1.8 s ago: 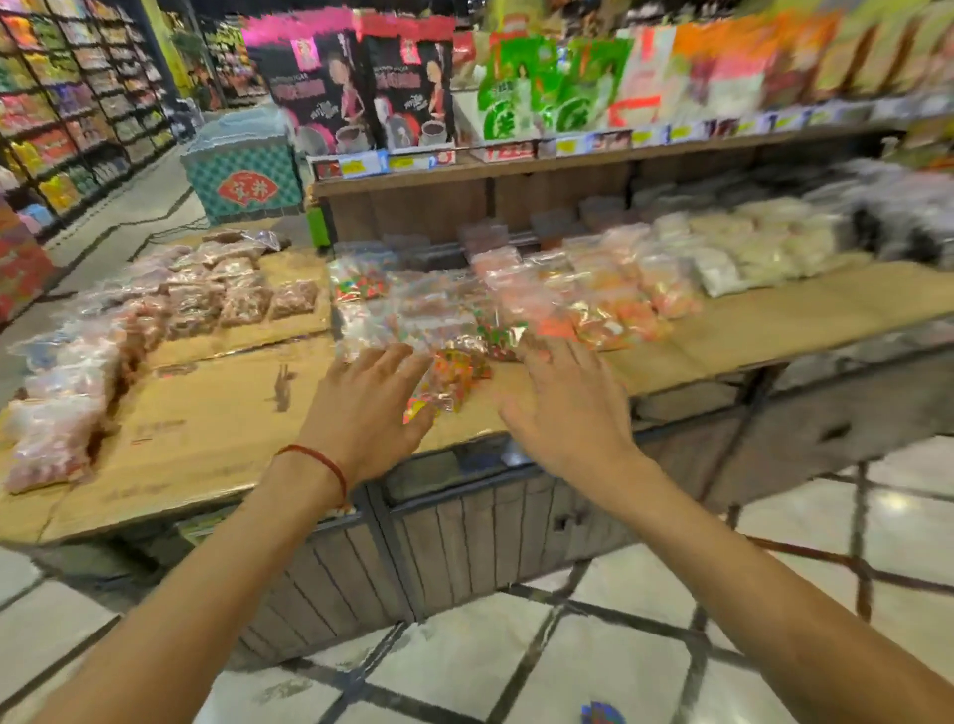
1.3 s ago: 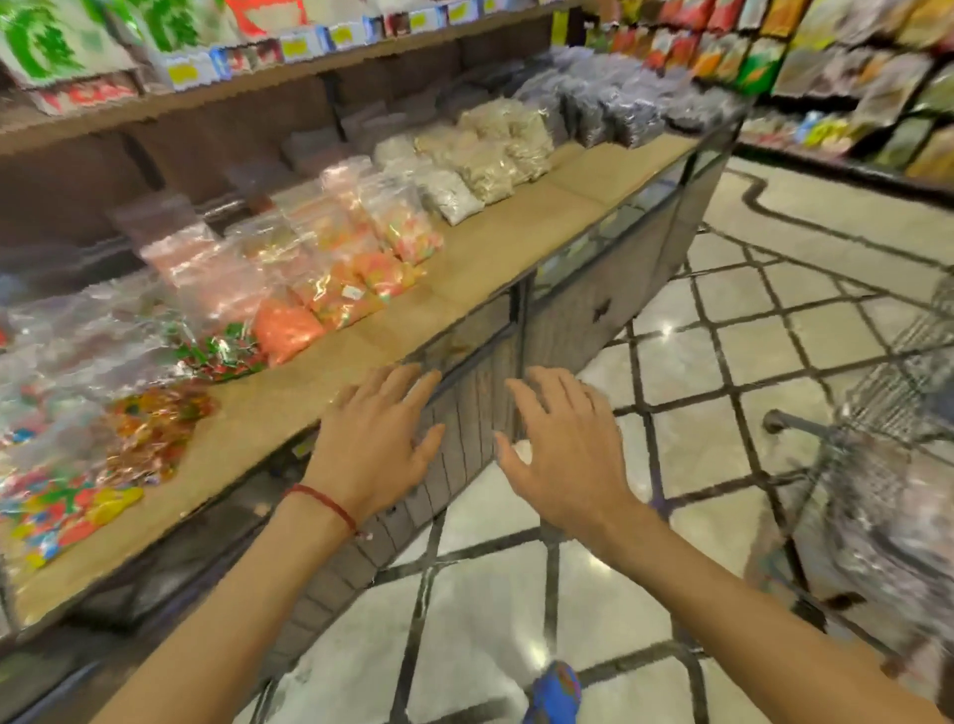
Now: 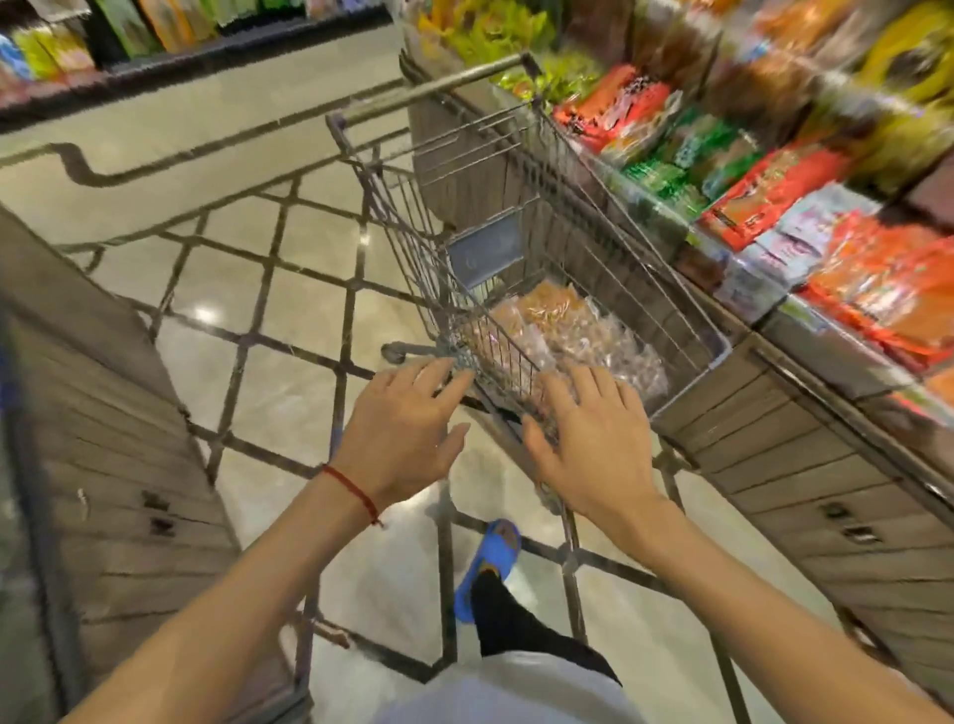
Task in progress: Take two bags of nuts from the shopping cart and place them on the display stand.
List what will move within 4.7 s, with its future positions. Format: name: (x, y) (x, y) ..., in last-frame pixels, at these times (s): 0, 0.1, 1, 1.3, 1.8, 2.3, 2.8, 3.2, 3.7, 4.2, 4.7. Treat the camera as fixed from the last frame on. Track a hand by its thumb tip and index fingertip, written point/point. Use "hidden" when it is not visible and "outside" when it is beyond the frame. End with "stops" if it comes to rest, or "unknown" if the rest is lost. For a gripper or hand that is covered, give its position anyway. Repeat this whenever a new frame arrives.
clear bag of round brown nuts: hidden hidden (589, 394) (589, 394) (589, 394) (590, 410) (591, 402) (596, 392) (611, 395) (619, 390) (619, 385)
left hand: (462, 431)/(459, 381) (488, 381)/(491, 336) (578, 264)/(590, 261) (572, 300)/(579, 300) (553, 347)/(563, 345) (552, 355)/(554, 355) (550, 362)/(553, 361) (547, 371)/(549, 368) (564, 401)/(556, 387) (571, 408)/(554, 382) (559, 382)/(562, 373)
right hand: (533, 417)/(551, 390) (551, 374)/(567, 357) (628, 293)/(648, 308) (602, 337)/(615, 356) (575, 402)/(585, 414) (572, 409)/(585, 441) (565, 406)/(589, 429) (573, 393)/(583, 413) (593, 406)/(617, 423) (599, 406)/(621, 414) (597, 393)/(614, 407)

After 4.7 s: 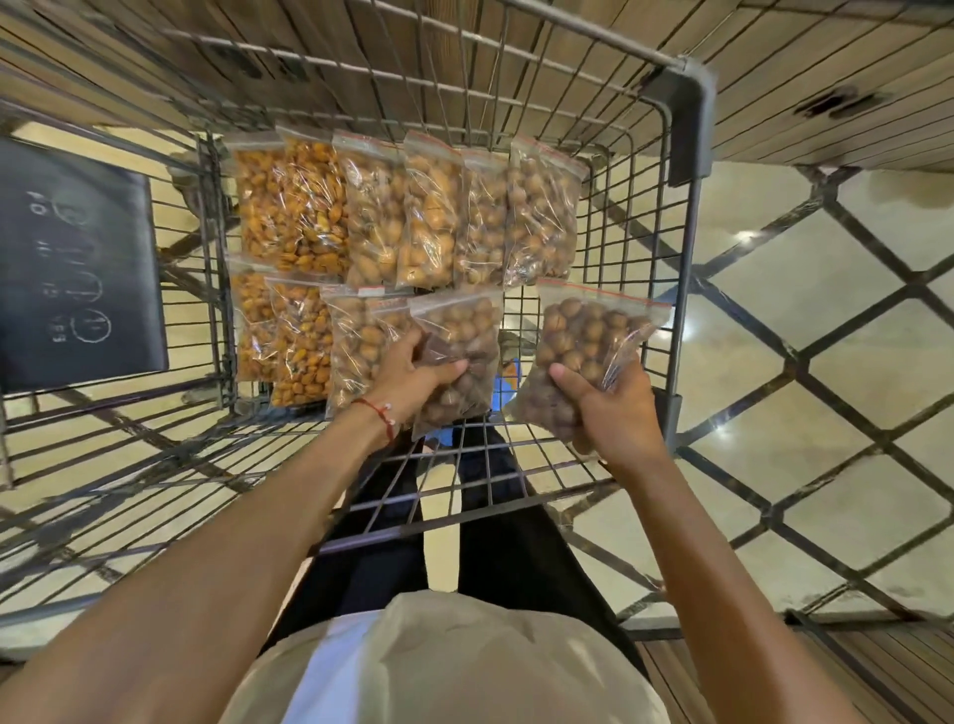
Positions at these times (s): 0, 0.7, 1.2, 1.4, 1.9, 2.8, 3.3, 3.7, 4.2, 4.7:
clear bag of round brown nuts: (587, 361) (626, 494) outside outside outside outside outside outside outside outside
clear bag of round brown nuts: (456, 355) (366, 424) outside outside outside outside outside outside outside outside
left hand: (465, 367)/(453, 345) (388, 390)/(406, 363) (755, 710)/(710, 581) outside/(798, 583) outside outside outside outside outside outside
right hand: (548, 368)/(577, 347) (611, 466)/(597, 420) outside/(844, 634) outside outside outside outside outside outside outside

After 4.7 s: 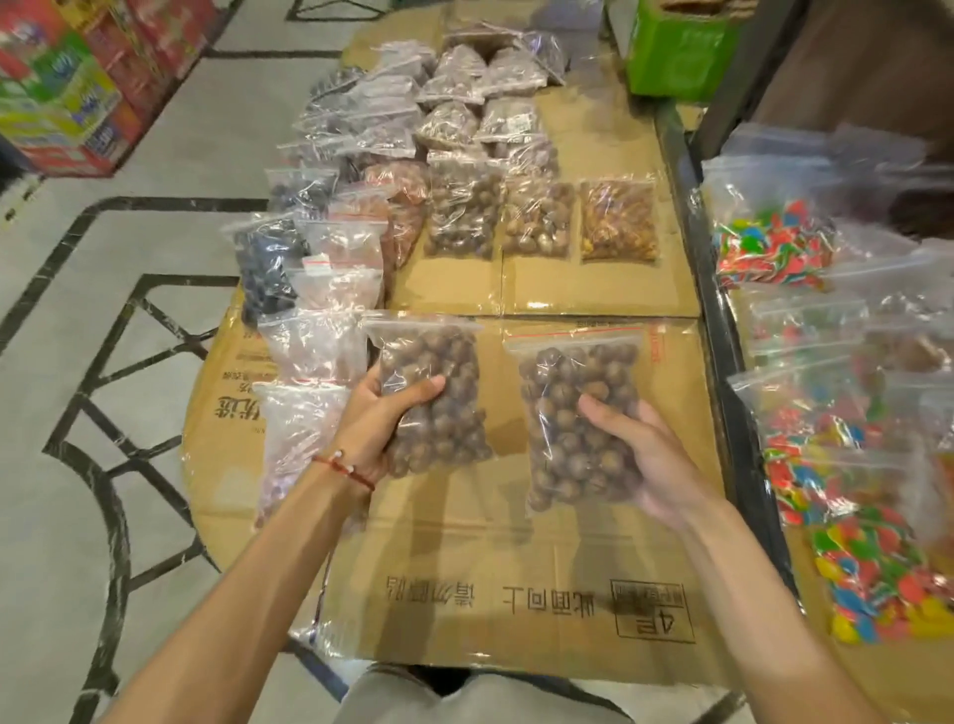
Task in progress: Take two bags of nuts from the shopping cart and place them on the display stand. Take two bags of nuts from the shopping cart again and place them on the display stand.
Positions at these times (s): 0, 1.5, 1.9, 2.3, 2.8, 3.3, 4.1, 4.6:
clear bag of round brown nuts: (583, 418) (558, 354) (552, 342) (515, 328) (450, 275) (459, 280) stops
clear bag of round brown nuts: (429, 394) (452, 230) (443, 210) stops
left hand: (445, 390)/(431, 361) (463, 218)/(426, 219) (455, 279)/(439, 240) (421, 355)/(405, 307) (384, 386)/(367, 340) (399, 370)/(390, 332) (460, 430)/(451, 380) (461, 543)/(486, 481)
right hand: (574, 403)/(570, 389) (560, 330)/(554, 328) (547, 326)/(541, 329) (506, 326)/(504, 321) (431, 277)/(447, 273) (445, 273)/(497, 256) (541, 423)/(559, 374) (531, 587)/(580, 542)

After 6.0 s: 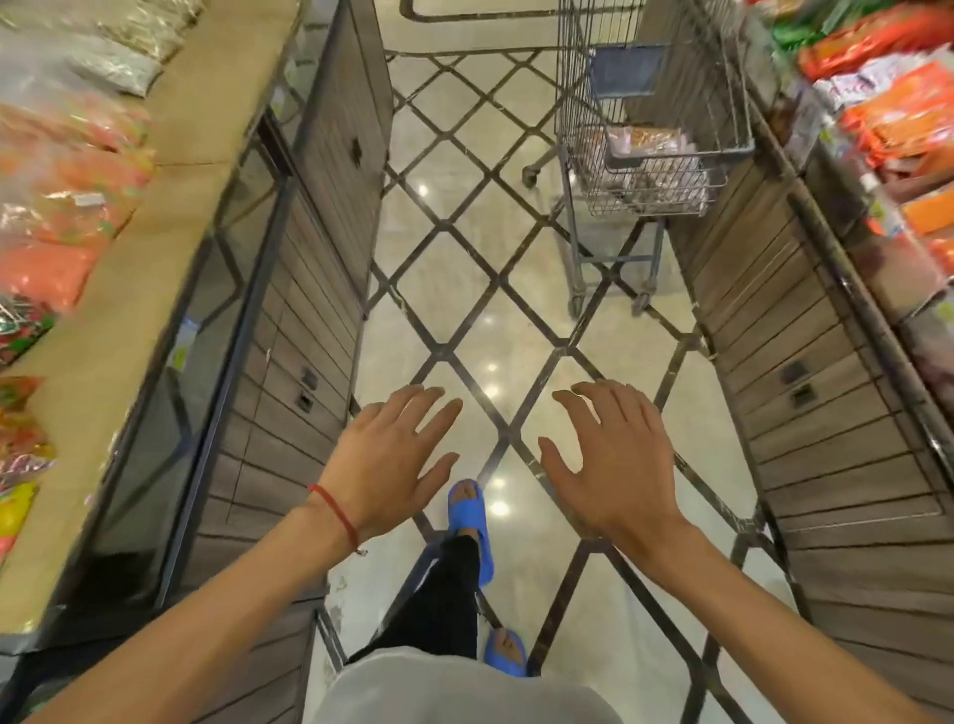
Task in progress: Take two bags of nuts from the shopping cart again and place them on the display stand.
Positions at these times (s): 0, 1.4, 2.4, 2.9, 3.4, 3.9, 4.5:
left hand: (452, 456)/(449, 406) (591, 37)/(596, 37) (668, 35)/(689, 37) (674, 98)/(691, 107) (661, 132)/(674, 139) stops
right hand: (553, 435)/(567, 398) (658, 37)/(677, 37) (671, 60)/(690, 73) (670, 102)/(685, 114) (677, 178)/(678, 199) (678, 181)/(671, 195) (688, 169)/(679, 178)

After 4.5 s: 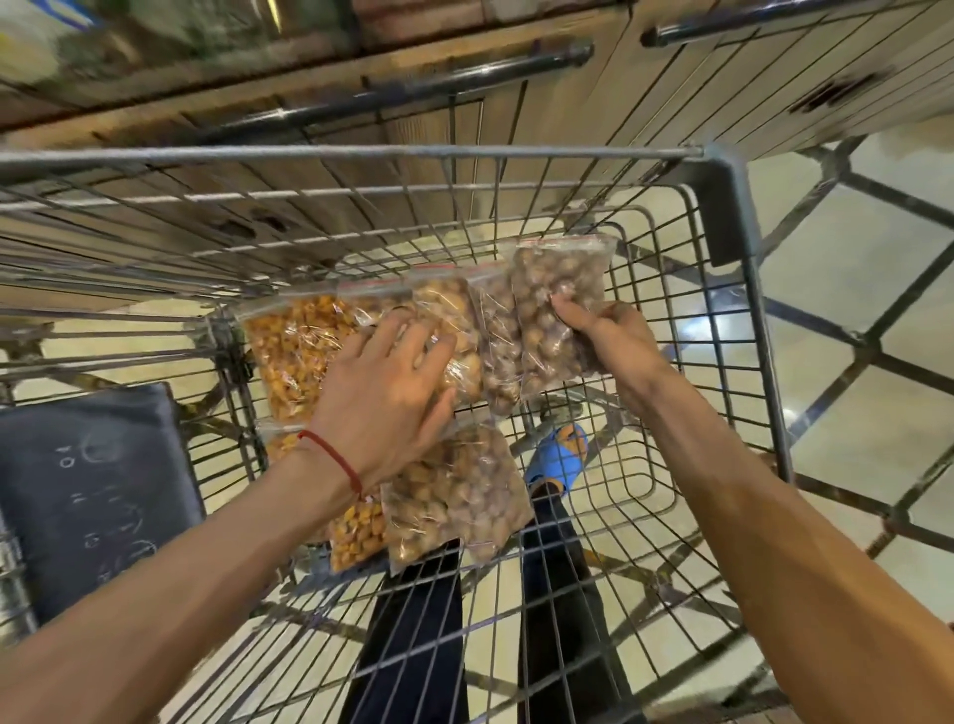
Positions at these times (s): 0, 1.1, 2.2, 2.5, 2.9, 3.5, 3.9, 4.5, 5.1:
clear bag of round brown nuts: (559, 311) (656, 456) (794, 503) (792, 506) (790, 504) (884, 567) outside hidden hidden
clear bag of round brown nuts: (499, 337) (511, 337) (531, 335) (539, 334) (530, 343) (587, 497) (759, 663) outside outside
left hand: (445, 388)/(431, 343) (503, 358)/(479, 340) (578, 337)/(528, 346) (567, 352)/(517, 330) (553, 365)/(516, 326) (596, 500)/(571, 454) (763, 693)/(857, 696) outside unknown
right hand: (552, 298)/(567, 319) (638, 442)/(627, 405) (764, 508)/(767, 443) (760, 508)/(762, 448) (753, 504)/(768, 447) (882, 558)/(792, 479) outside unknown

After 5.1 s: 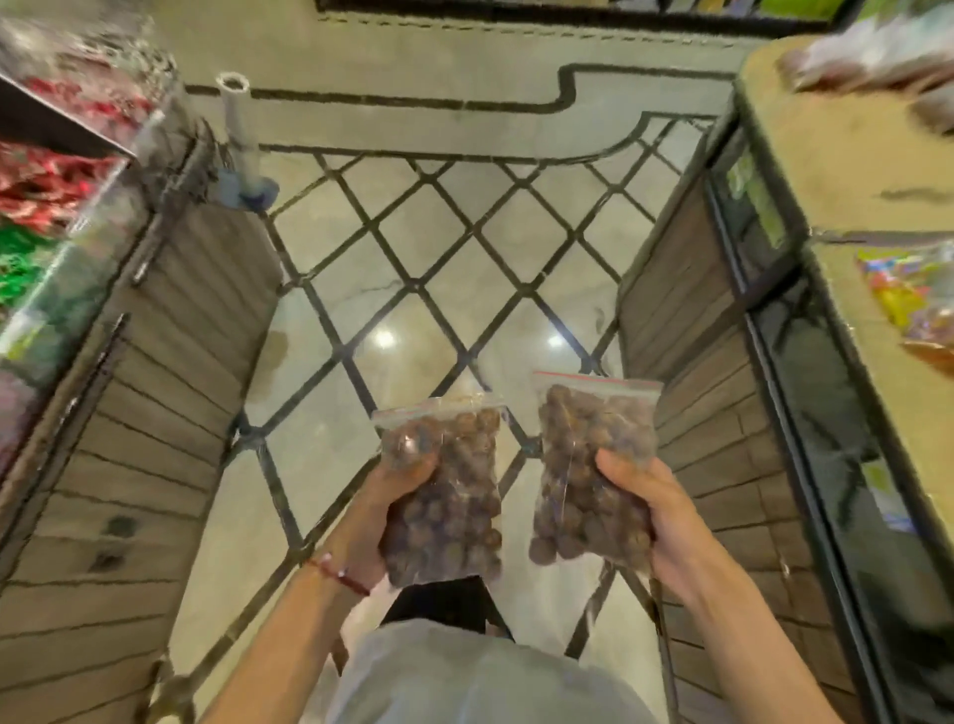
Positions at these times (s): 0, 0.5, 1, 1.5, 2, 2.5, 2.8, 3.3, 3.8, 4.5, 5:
clear bag of round brown nuts: (596, 472) (646, 233) (791, 142) (885, 118) (920, 60) (952, 48) outside (949, 70) (932, 69) (897, 85) (916, 54)
clear bag of round brown nuts: (443, 493) (540, 227) (686, 127) (820, 84) (901, 60) outside outside outside outside stops
left hand: (450, 463)/(459, 462) (541, 210)/(559, 236) (697, 108)/(689, 145) (826, 88)/(821, 102) (908, 65)/(911, 73) outside outside outside (875, 53)/(893, 46) (844, 57)/(855, 54) (852, 71)/(870, 68)
right hand: (594, 463)/(569, 451) (653, 232)/(642, 235) (789, 135)/(780, 160) (891, 108)/(879, 152) (914, 65)/(911, 106) (946, 61)/(941, 91) (950, 76)/(947, 101) (945, 72)/(939, 111) (908, 72)/(928, 94) (891, 84)/(923, 110) (903, 82)/(932, 85)

